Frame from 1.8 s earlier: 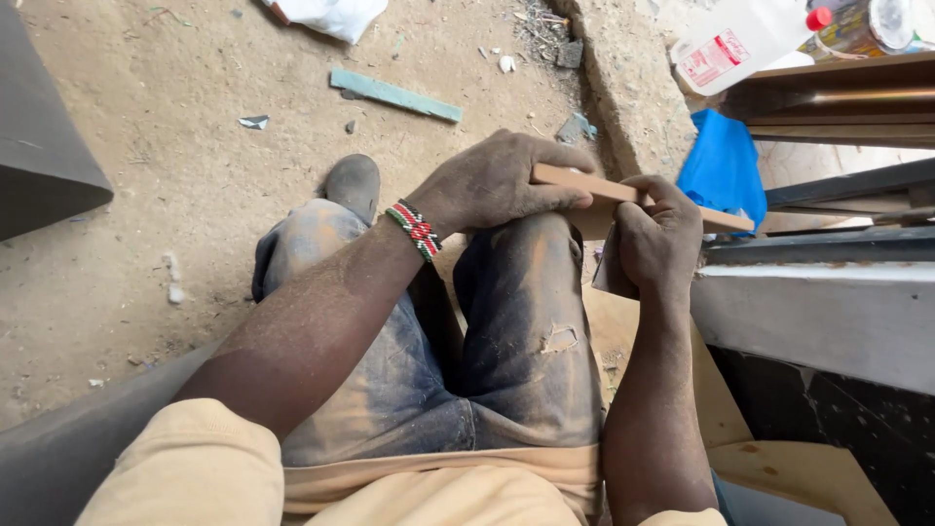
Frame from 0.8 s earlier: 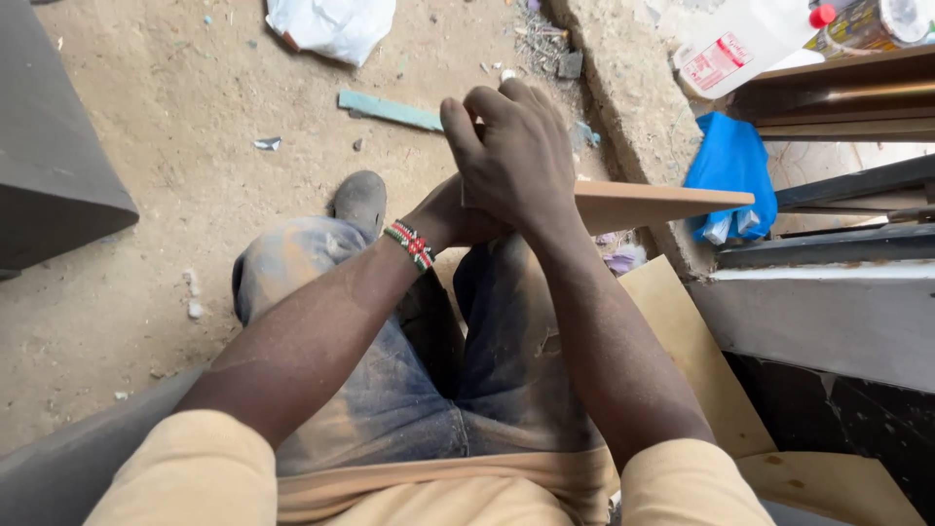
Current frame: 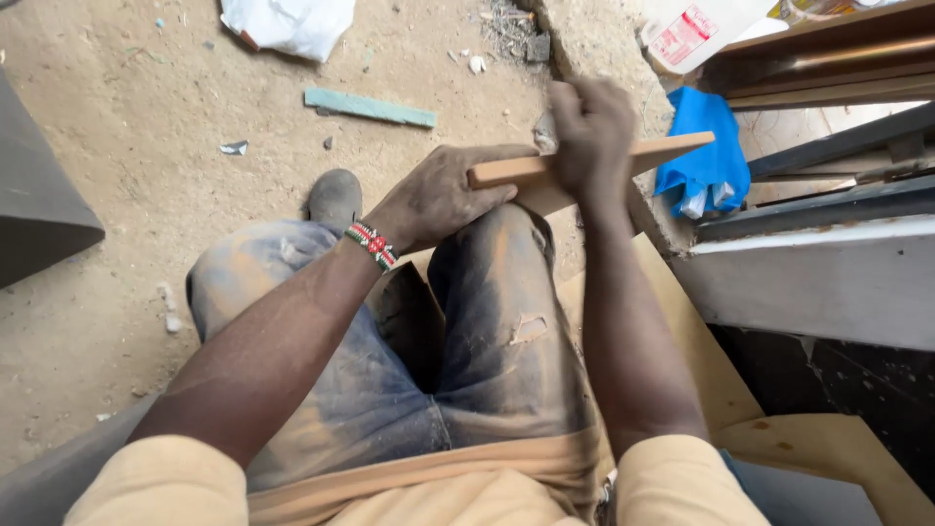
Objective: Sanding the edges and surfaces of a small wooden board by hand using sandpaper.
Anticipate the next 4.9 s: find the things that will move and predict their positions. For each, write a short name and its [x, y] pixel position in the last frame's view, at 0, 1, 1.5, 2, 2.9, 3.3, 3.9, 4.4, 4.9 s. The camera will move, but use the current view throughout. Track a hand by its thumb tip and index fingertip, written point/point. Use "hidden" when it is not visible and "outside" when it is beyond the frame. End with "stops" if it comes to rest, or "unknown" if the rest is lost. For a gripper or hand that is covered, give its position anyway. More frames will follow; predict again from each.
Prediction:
brown wooden board: [546, 181] [552, 161] [542, 165] [586, 161] [580, 179] [556, 181] [601, 186] [607, 211] [559, 203]
folded piece of sandpaper: hidden hidden hidden hidden hidden hidden [463, 185] [479, 193] [688, 230]
left hand: [507, 195]/[533, 155] [484, 182]/[521, 130] [444, 188]/[496, 135] [484, 191]/[482, 182] [474, 185]/[471, 168] [455, 204]/[501, 162] [467, 197]/[480, 188] [457, 186]/[470, 193] [441, 181]/[465, 150]
right hand: [560, 86]/[557, 111] [695, 82]/[676, 84] [631, 98]/[615, 121] [481, 82]/[475, 86] [385, 83]/[413, 92] [560, 118]/[559, 119] [392, 129]/[390, 79] [416, 111]/[422, 68] [646, 180]/[655, 167]

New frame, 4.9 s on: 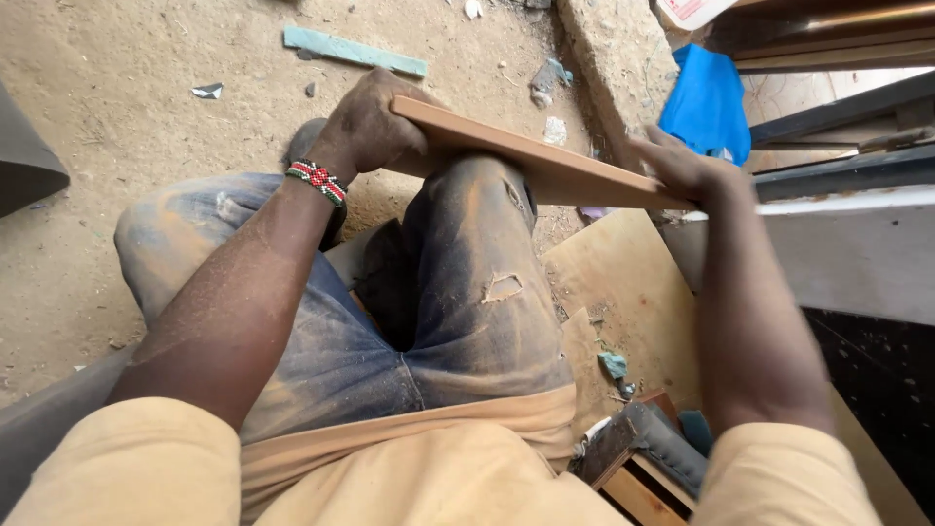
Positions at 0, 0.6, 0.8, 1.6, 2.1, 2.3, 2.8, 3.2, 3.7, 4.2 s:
brown wooden board: [544, 167] [533, 171] [524, 174] [559, 164] [535, 174] [522, 170] [526, 167] [511, 159] [568, 155] [514, 146]
folded piece of sandpaper: [678, 196] [671, 212] [626, 201] [405, 145] hidden hidden hidden hidden hidden [673, 230]
left hand: [419, 141]/[445, 109] [418, 140]/[429, 138] [417, 123]/[452, 116] [410, 137]/[452, 127] [413, 126]/[438, 103] [415, 130]/[445, 114] [409, 150]/[438, 120] [411, 126]/[430, 95] [407, 140]/[436, 121] [341, 106]/[387, 82]
right hand: [636, 142]/[647, 130] [634, 160]/[637, 143] [558, 133]/[550, 117] [297, 53]/outside [661, 189]/[666, 184] [517, 135]/[524, 84] [621, 145]/[621, 122] [555, 153]/[555, 99] [453, 40]/[449, 59] [695, 178]/[668, 184]

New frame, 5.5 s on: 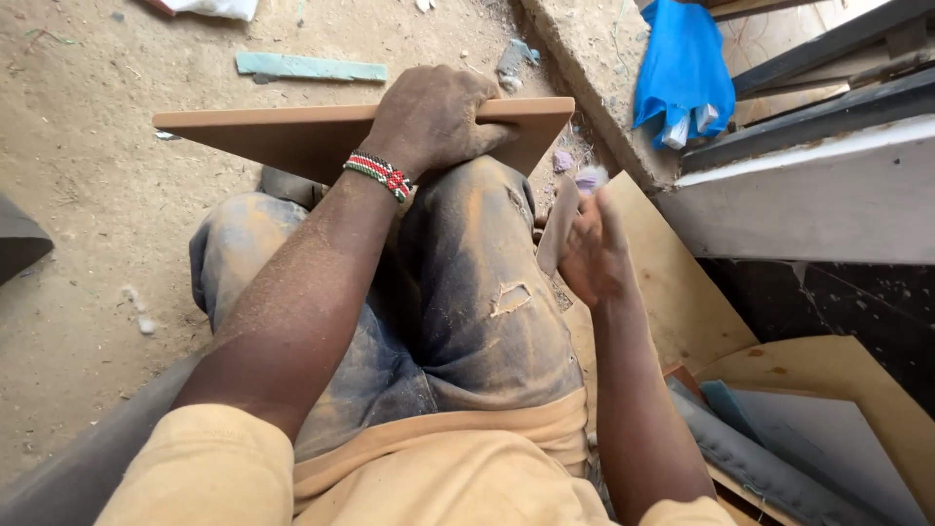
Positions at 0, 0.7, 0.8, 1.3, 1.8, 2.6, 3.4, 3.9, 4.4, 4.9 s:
brown wooden board: [358, 134] [354, 135] [353, 138] [359, 139] [358, 143] [357, 135] [368, 144] [366, 144] [371, 145] [369, 154]
folded piece of sandpaper: [557, 226] [580, 123] [576, 114] [590, 102] [572, 154] [577, 135] [601, 137] [620, 116] [595, 125] [581, 140]
left hand: [507, 133]/[481, 112] [487, 132]/[450, 122] [494, 139]/[455, 125] [497, 135]/[463, 128] [501, 137]/[442, 137] [492, 133]/[449, 131] [499, 135]/[452, 126] [493, 137]/[462, 131] [500, 136]/[460, 124] [500, 140]/[461, 130]
right hand: [605, 197]/[556, 185] [568, 107]/[575, 60] [578, 127]/[570, 78] [598, 124]/[589, 88] [555, 165]/[567, 130] [571, 106]/[571, 92] [597, 115]/[596, 103] [614, 123]/[631, 77] [598, 121]/[585, 81] [582, 116]/[562, 105]

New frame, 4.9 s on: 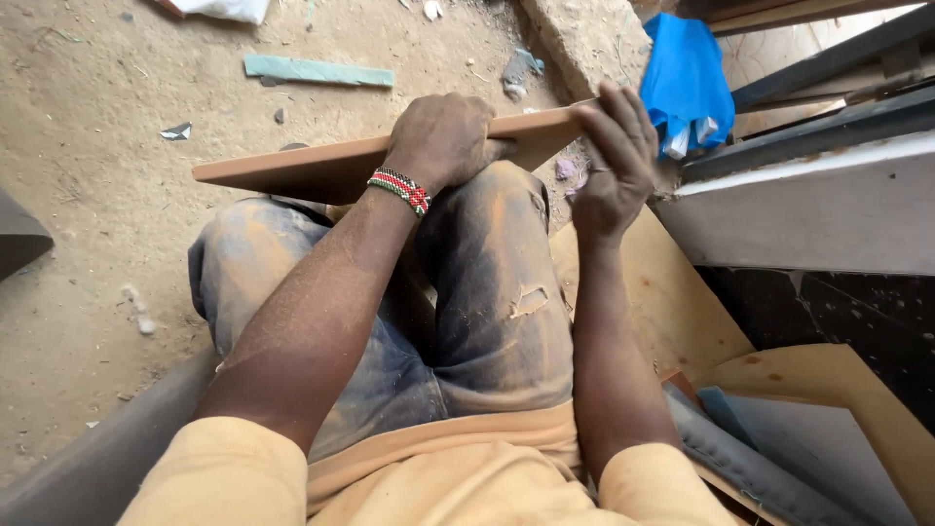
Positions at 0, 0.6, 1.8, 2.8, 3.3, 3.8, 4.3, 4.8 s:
brown wooden board: [380, 158] [429, 149] [468, 138] [457, 147] [472, 141] [465, 144] stops
folded piece of sandpaper: [593, 149] [616, 124] [563, 130] [638, 113] [589, 137] [665, 123] [638, 117] [609, 127]
left hand: [510, 146]/[471, 135] [487, 144]/[465, 121] [474, 135]/[468, 143] [474, 141]/[468, 140] [474, 146]/[464, 142] [478, 149]/[466, 143] [488, 146]/[461, 137] [489, 143]/[464, 137]
right hand: [595, 125]/[575, 115] [614, 102]/[603, 93] [518, 136]/[519, 134] [630, 97]/[626, 88] [601, 120]/[580, 112] [658, 116]/[670, 78] [646, 98]/[644, 74] [617, 107]/[616, 84]

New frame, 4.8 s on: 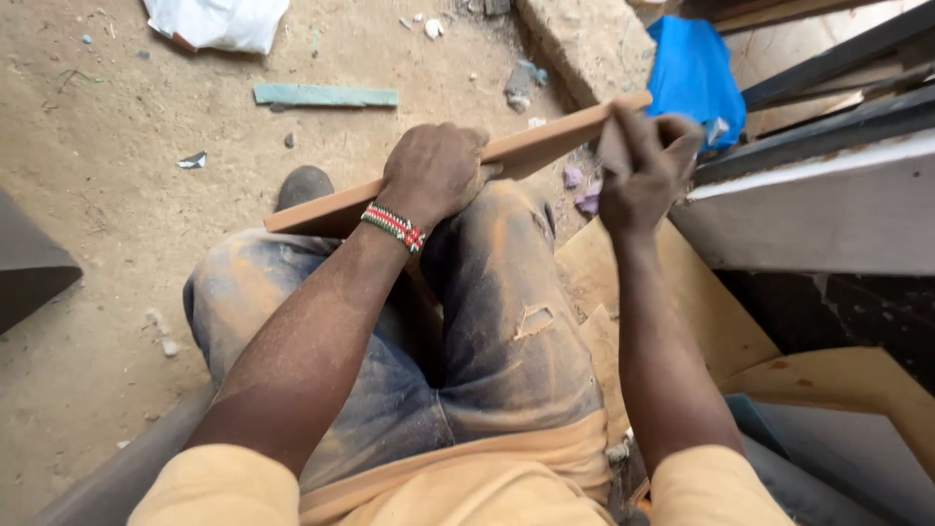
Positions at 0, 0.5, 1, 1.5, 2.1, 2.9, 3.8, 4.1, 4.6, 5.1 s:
brown wooden board: [467, 164] [471, 166] [472, 156] [468, 156] [474, 144] [476, 144] [472, 148] [476, 155] stops
folded piece of sandpaper: [614, 146] [612, 139] [575, 137] [599, 115] [539, 159] [547, 134] [635, 96] [566, 126] [508, 174] [553, 127]
left hand: [493, 167]/[468, 161] [482, 167]/[471, 168] [490, 165]/[454, 168] [485, 160]/[451, 165] [484, 152]/[452, 157] [489, 156]/[461, 155] [480, 163]/[453, 158] [438, 171]/[428, 176] [444, 180]/[432, 190] [426, 194]/[434, 191]
right hand: [621, 126]/[619, 104] [609, 135]/[623, 100] [583, 124]/[581, 92] [608, 95]/[612, 70] [537, 149]/[527, 117] [554, 138]/[544, 87] [610, 100]/[650, 49] [558, 142]/[576, 87] [506, 183]/[499, 139] [572, 120]/[555, 93]

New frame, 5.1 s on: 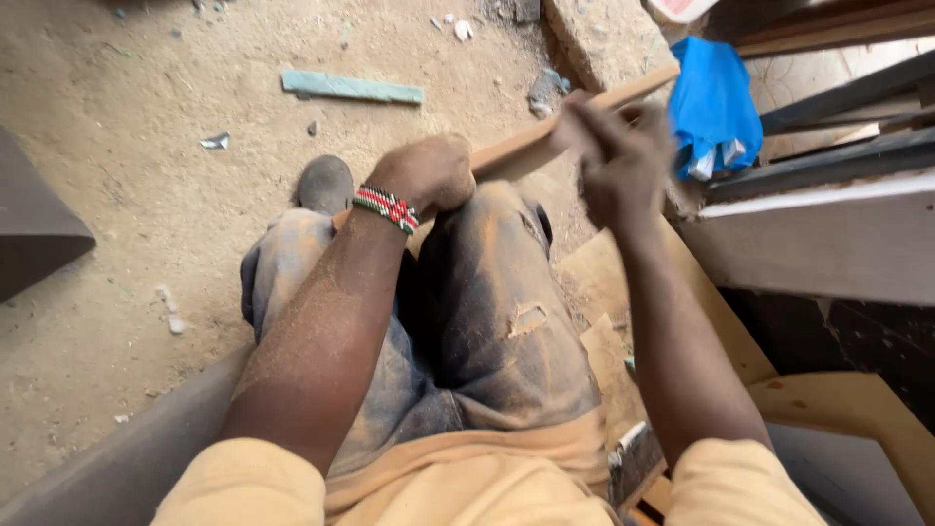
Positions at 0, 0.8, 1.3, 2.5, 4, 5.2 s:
brown wooden board: [500, 158] [499, 159] [500, 160] [504, 163] [473, 154] [413, 184]
folded piece of sandpaper: [573, 131] [527, 152] [533, 156] [622, 122] [654, 88] [622, 117]
left hand: [443, 188]/[450, 187] [446, 190]/[446, 197] [469, 188]/[457, 192] [448, 195]/[456, 191] [461, 112]/[437, 147] [526, 157]/[502, 141]
right hand: [592, 126]/[578, 99] [556, 163]/[530, 116] [545, 182]/[533, 125] [611, 114]/[629, 78] [651, 75]/[632, 76] [578, 139]/[605, 80]

